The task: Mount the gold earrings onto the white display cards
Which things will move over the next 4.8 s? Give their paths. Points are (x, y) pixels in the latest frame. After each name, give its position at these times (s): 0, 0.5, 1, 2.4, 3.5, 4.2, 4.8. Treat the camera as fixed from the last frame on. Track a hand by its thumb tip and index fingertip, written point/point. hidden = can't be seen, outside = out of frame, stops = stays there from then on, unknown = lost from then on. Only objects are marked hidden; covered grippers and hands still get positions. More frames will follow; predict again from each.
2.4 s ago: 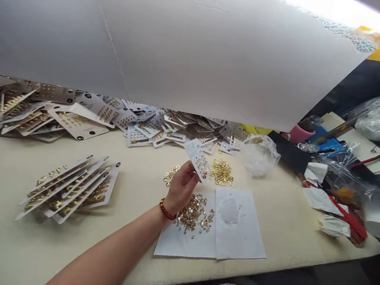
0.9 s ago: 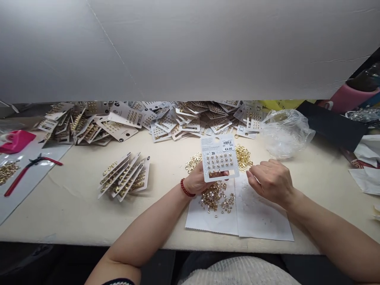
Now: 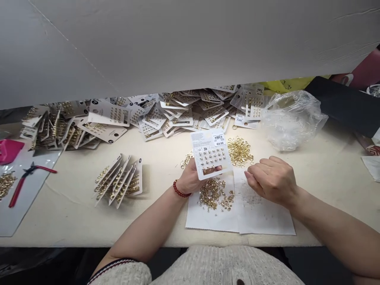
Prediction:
white earring display card: (211, 154) (231, 156) (236, 154) (257, 147) (242, 158) (234, 161) (202, 153)
left hand: (218, 171)/(218, 163) (226, 170)/(227, 171) (225, 169)/(226, 170) (223, 161)/(221, 163) (225, 166)/(227, 166) (228, 168)/(227, 168) (222, 167)/(215, 159)
right hand: (246, 170)/(255, 179) (240, 178)/(236, 167) (246, 166)/(242, 167) (265, 149)/(262, 150) (245, 170)/(239, 168) (242, 191)/(233, 176) (228, 180)/(231, 181)

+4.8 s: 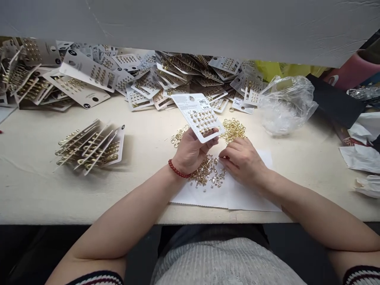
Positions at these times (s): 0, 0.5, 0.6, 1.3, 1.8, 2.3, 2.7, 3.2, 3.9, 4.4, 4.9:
white earring display card: (198, 116) (199, 120) (200, 120) (209, 128) (210, 134) (221, 136) (217, 137) (214, 147) (220, 142) (199, 125) (197, 124)
left hand: (218, 133)/(211, 127) (220, 135)/(215, 128) (221, 137)/(216, 128) (227, 141)/(223, 134) (229, 143)/(224, 138) (231, 148)/(229, 149) (226, 144)/(225, 145) (215, 138)/(222, 137) (231, 152)/(225, 154) (218, 139)/(214, 132) (217, 138)/(213, 141)
right hand: (221, 156)/(222, 159) (214, 156)/(219, 159) (214, 155)/(218, 159) (234, 141)/(233, 142) (232, 140)/(232, 145) (229, 143)/(229, 148) (231, 141)/(227, 142) (232, 144)/(233, 144) (230, 147)/(229, 147) (241, 137)/(240, 134) (239, 150)/(242, 153)

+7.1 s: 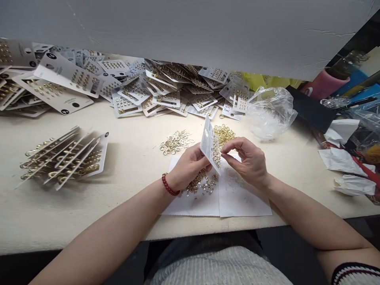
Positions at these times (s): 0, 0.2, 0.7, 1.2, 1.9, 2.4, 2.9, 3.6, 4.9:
white earring display card: (210, 144) (211, 144) (211, 145) (219, 143) (225, 140) (233, 134) (231, 136) stops
left hand: (221, 159)/(216, 157) (221, 160)/(216, 157) (221, 159)/(217, 156) (222, 158)/(212, 160) (212, 152)/(211, 153) (183, 135)/(185, 136) (184, 143)/(186, 146) (201, 146)/(202, 146) (201, 141)/(201, 137)
right hand: (222, 154)/(225, 152) (223, 154)/(224, 152) (223, 154)/(224, 153) (225, 153)/(223, 157) (232, 146)/(230, 155) (239, 139)/(243, 153) (237, 141)/(239, 152) stops

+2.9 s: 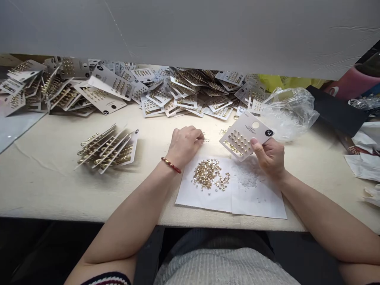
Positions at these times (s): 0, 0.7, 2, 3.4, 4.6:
white earring display card: (245, 135) (244, 137) (245, 137) (246, 135) (216, 151)
left hand: (200, 141)/(201, 144) (216, 144)/(217, 144) (216, 139)/(216, 136) (224, 145)/(225, 144) (222, 138)/(224, 145)
right hand: (252, 140)/(253, 151) (250, 139)/(252, 151) (252, 139)/(252, 150) (253, 136)/(253, 150) (246, 159)/(234, 144)

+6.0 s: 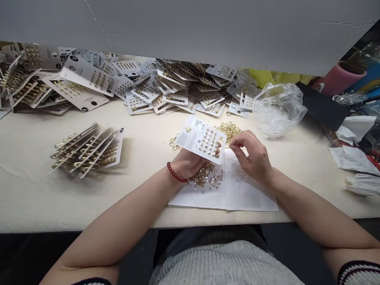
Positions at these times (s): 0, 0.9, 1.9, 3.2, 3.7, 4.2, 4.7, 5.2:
white earring display card: (201, 139) (206, 143) (210, 142) (207, 144) (210, 149) (215, 161) (203, 139) (199, 139)
left hand: (216, 138)/(216, 142) (222, 144)/(224, 148) (228, 151)/(222, 148) (225, 148)/(221, 148) (215, 142)/(218, 143) (228, 154)/(219, 155) (215, 139)/(215, 136) (210, 141)/(209, 136)
right hand: (231, 147)/(230, 151) (229, 144)/(227, 146) (225, 148)/(226, 149) (228, 146)/(228, 144) (227, 148)/(228, 145) (227, 149)/(227, 147) (230, 145)/(230, 143) (230, 161)/(230, 164)

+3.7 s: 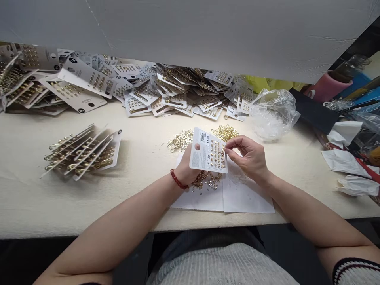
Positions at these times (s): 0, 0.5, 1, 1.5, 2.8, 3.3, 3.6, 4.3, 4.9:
white earring display card: (208, 151) (213, 163) (202, 141) (197, 141) (198, 142) (198, 143) (198, 143) (201, 146) (211, 155)
left hand: (213, 145)/(216, 145) (226, 156)/(217, 157) (213, 141)/(213, 138) (208, 143)/(207, 138) (210, 145)/(211, 142) (210, 146)/(212, 140) (209, 146)/(212, 140) (206, 147)/(213, 142) (222, 149)/(222, 153)
right hand: (225, 150)/(226, 147) (225, 152)/(225, 149) (228, 147)/(228, 146) (227, 163)/(228, 167) (231, 164)/(231, 171) (235, 156)/(230, 162) (234, 158)/(231, 163) (231, 156)/(230, 158) (227, 153)/(228, 147)

